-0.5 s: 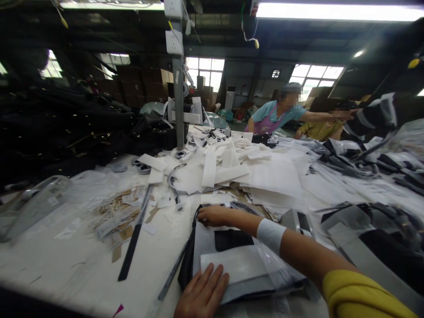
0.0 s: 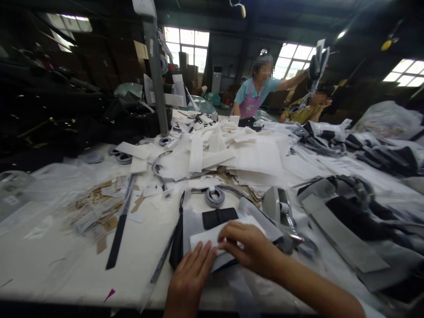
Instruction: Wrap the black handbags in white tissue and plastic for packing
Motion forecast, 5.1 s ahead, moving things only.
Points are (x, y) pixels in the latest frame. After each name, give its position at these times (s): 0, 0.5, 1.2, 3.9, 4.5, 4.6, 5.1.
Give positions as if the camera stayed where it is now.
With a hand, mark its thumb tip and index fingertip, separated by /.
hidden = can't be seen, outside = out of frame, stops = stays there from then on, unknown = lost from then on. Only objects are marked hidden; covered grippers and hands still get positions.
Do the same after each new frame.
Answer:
translucent white tissue strip: hidden (221, 297) hidden (189, 209) (194, 219) (194, 218) (197, 225)
right hand: (219, 245)/(218, 244) (220, 288)/(209, 286) outside (195, 219)/(195, 216) (202, 220)/(196, 219) (203, 221)/(197, 221) (201, 226)/(192, 221)

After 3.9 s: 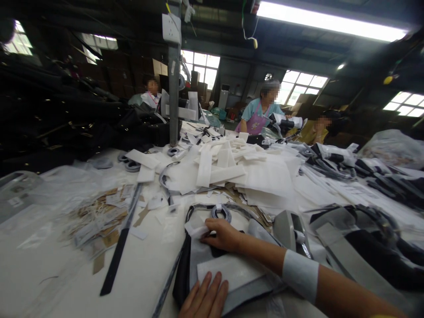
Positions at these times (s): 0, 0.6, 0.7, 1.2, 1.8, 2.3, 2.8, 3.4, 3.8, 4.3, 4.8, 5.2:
translucent white tissue strip: (197, 230) (202, 242) (202, 241) (206, 250) (204, 268) (205, 275) (208, 280) outside outside outside outside outside
left hand: (213, 306)/(226, 284) (213, 306)/(226, 285) (213, 306)/(227, 285) (209, 305)/(226, 285) (210, 305)/(226, 286) (211, 306)/(225, 289) (208, 313)/(218, 293) (213, 317)/(215, 293) (201, 317)/(217, 293) outside/(218, 295) outside/(221, 300) outside/(221, 304)
right hand: (203, 242)/(203, 239) (210, 244)/(204, 242) (211, 245)/(205, 244) (211, 251)/(201, 244) (214, 264)/(202, 265) (218, 281)/(206, 278) (219, 292)/(211, 293) outside outside outside outside outside

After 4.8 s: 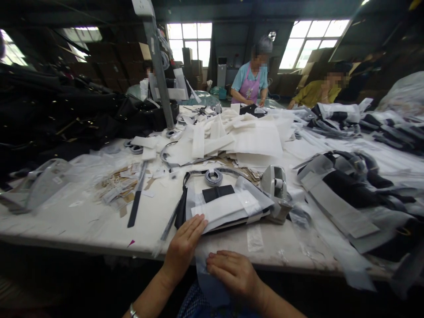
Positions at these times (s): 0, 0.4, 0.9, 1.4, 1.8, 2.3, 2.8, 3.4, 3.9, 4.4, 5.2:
translucent white tissue strip: (209, 276) (204, 255) (200, 220) (199, 214) (200, 211) (198, 202) (200, 202) (196, 202) (195, 201) (195, 202) (200, 205)
piece of clear tape: hidden hidden hidden hidden hidden hidden hidden (284, 193) (289, 196) (287, 212) (210, 201)
left hand: (196, 233)/(207, 221) (197, 234)/(206, 223) (196, 238)/(194, 217) (197, 225)/(191, 207) (194, 224)/(195, 210) (191, 223)/(205, 213) (191, 224)/(203, 211) (191, 223)/(201, 212) (193, 222)/(202, 212) (194, 224)/(201, 212) (193, 227)/(205, 211)
right hand: (215, 272)/(207, 271) (213, 241)/(203, 241) (204, 214)/(202, 217) (204, 208)/(206, 212) (204, 206)/(204, 204) (202, 203)/(205, 196) (208, 199)/(208, 195) (287, 189)/(280, 199) (295, 197)/(288, 201) (286, 213)/(284, 216) (211, 204)/(213, 207)

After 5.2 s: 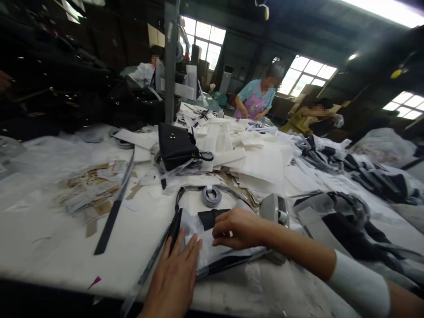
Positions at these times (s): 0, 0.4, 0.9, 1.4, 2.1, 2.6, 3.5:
piece of clear tape: (215, 238) (195, 232) hidden hidden hidden hidden hidden
left hand: (186, 266)/(202, 241) (184, 271)/(203, 243) (194, 267)/(203, 245) (200, 264)/(202, 244) (200, 260)/(202, 245) (188, 256)/(201, 243) (185, 259)/(202, 241)
right hand: (218, 244)/(218, 246) (200, 232)/(201, 234) unknown

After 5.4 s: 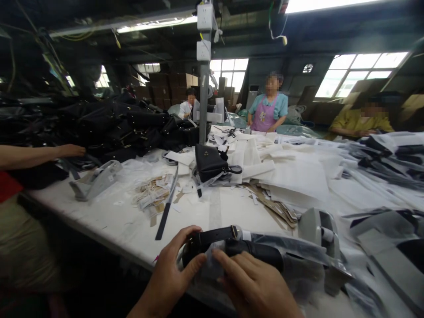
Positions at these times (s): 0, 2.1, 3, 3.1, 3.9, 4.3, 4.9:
black handbag wrapped in white tissue and foam: (255, 263) (242, 248) (256, 259) (256, 260) (248, 258) (244, 262) (238, 273)
translucent white tissue strip: (213, 258) hidden hidden hidden (217, 264) (220, 263) (210, 272)
left hand: (202, 252)/(199, 230) (194, 252)/(198, 250) (198, 259)/(201, 253) (198, 259)/(201, 255) (203, 265)/(203, 242) (214, 260)/(204, 240) (202, 271)/(187, 226)

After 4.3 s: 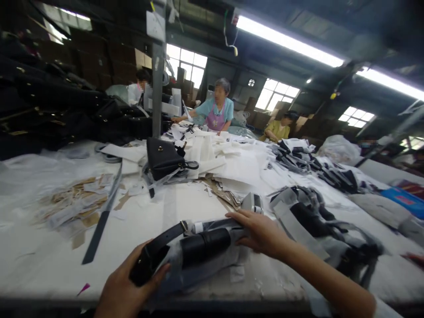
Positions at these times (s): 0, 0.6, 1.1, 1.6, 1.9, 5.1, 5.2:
black handbag wrapped in white tissue and foam: (197, 253) (183, 256) (187, 268) (197, 249) (198, 232) (219, 205) (219, 205)
translucent white tissue strip: (173, 263) (160, 278) (158, 288) (168, 272) (188, 255) hidden hidden
left hand: (166, 263)/(155, 245) (151, 281)/(132, 235) (145, 307)/(143, 258) (164, 256)/(167, 235) (176, 244)/(176, 229) (160, 160)/(162, 163) (161, 161)/(163, 163)
right hand: (241, 244)/(228, 216) (249, 281)/(251, 230) (249, 280)/(249, 260) (241, 242)/(242, 226) (239, 218)/(248, 200) unknown

